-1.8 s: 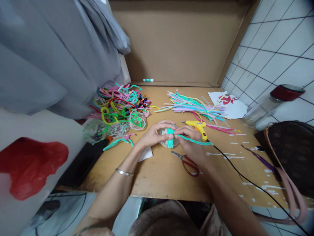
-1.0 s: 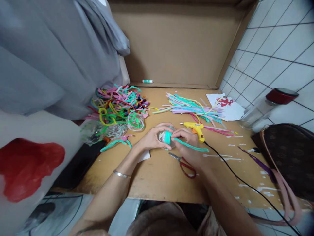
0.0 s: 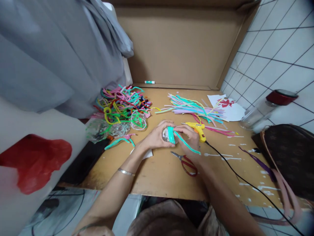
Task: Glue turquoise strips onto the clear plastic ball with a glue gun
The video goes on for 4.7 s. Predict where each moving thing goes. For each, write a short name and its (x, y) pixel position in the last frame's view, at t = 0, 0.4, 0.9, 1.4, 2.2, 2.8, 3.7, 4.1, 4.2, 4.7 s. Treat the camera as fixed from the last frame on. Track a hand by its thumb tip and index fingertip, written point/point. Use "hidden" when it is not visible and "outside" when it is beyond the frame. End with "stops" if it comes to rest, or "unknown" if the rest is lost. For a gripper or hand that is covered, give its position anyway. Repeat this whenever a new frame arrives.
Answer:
turquoise pipe cleaner: (185, 143) (180, 135) (183, 133) (182, 134) (180, 130) stops
yellow glue gun: (197, 127) (197, 127) (197, 127) (197, 127) (197, 127) (197, 126) (199, 120) (197, 120) (196, 120) (192, 121)
left hand: (175, 148)/(176, 127) (173, 143)/(173, 126) (173, 142)/(173, 126) (172, 142)/(173, 126) (171, 136)/(171, 125) stops
right hand: (176, 133)/(172, 132) (176, 133)/(172, 133) (174, 137)/(166, 131) (174, 138)/(166, 131) (182, 134)/(172, 131) (196, 126)/(202, 127) (197, 126)/(204, 123) (196, 127)/(200, 124) (195, 127)/(199, 124) (192, 128)/(196, 125)

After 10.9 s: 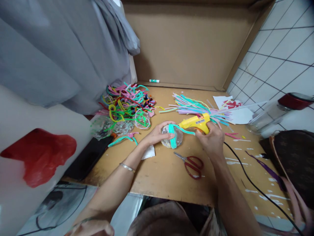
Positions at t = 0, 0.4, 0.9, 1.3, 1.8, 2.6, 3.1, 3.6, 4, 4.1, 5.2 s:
turquoise pipe cleaner: (184, 131) (184, 131) (184, 131) (185, 131) (183, 131) (186, 131) (188, 128) (188, 136) (187, 136) (187, 137) (186, 142)
yellow glue gun: (197, 122) (197, 122) (197, 122) (197, 122) (204, 120) (197, 128) stops
right hand: (198, 130)/(201, 130) (199, 129)/(201, 130) (199, 130)/(201, 130) (195, 129)/(202, 132) (202, 126)/(202, 128) (193, 127)/(192, 124) (184, 128)/(180, 129) (181, 134)/(183, 136) (181, 135)/(181, 137) (181, 135)/(181, 137) (179, 139)/(178, 142)

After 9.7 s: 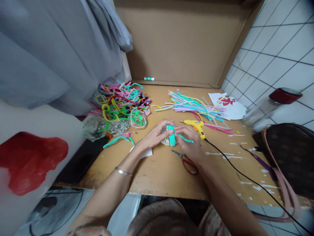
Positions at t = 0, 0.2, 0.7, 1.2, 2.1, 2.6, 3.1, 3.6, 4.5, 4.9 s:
turquoise pipe cleaner: (183, 138) (183, 137) (180, 138) (175, 129) (166, 118) (174, 128) (180, 137) (183, 135) stops
left hand: (173, 131)/(174, 127) (175, 139)/(174, 126) (176, 144)/(173, 126) (173, 139)/(169, 123) (168, 128)/(164, 119) (173, 136)/(169, 124) (174, 143)/(173, 127) stops
right hand: (177, 135)/(175, 136) (177, 135)/(175, 135) (176, 135)/(173, 132) (178, 132)/(175, 130) (171, 137)/(176, 126) (175, 133)/(176, 130) (174, 135)/(172, 133) (177, 133)/(173, 135) stops

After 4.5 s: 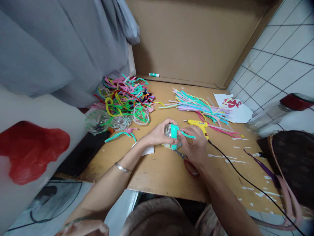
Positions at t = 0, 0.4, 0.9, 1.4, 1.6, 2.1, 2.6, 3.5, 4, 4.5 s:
turquoise pipe cleaner: (185, 135) (185, 135) (186, 133) (185, 133) (185, 130) (181, 130) (182, 137) (177, 137) (181, 135) (185, 131)
right hand: (180, 133)/(178, 133) (181, 134)/(178, 134) (183, 133)/(180, 132) (187, 134)/(181, 130) (186, 133)/(182, 130) (184, 135)/(181, 129) (179, 135)/(175, 134) (189, 131)/(185, 126) (181, 133)/(177, 130) (181, 132)/(177, 132)

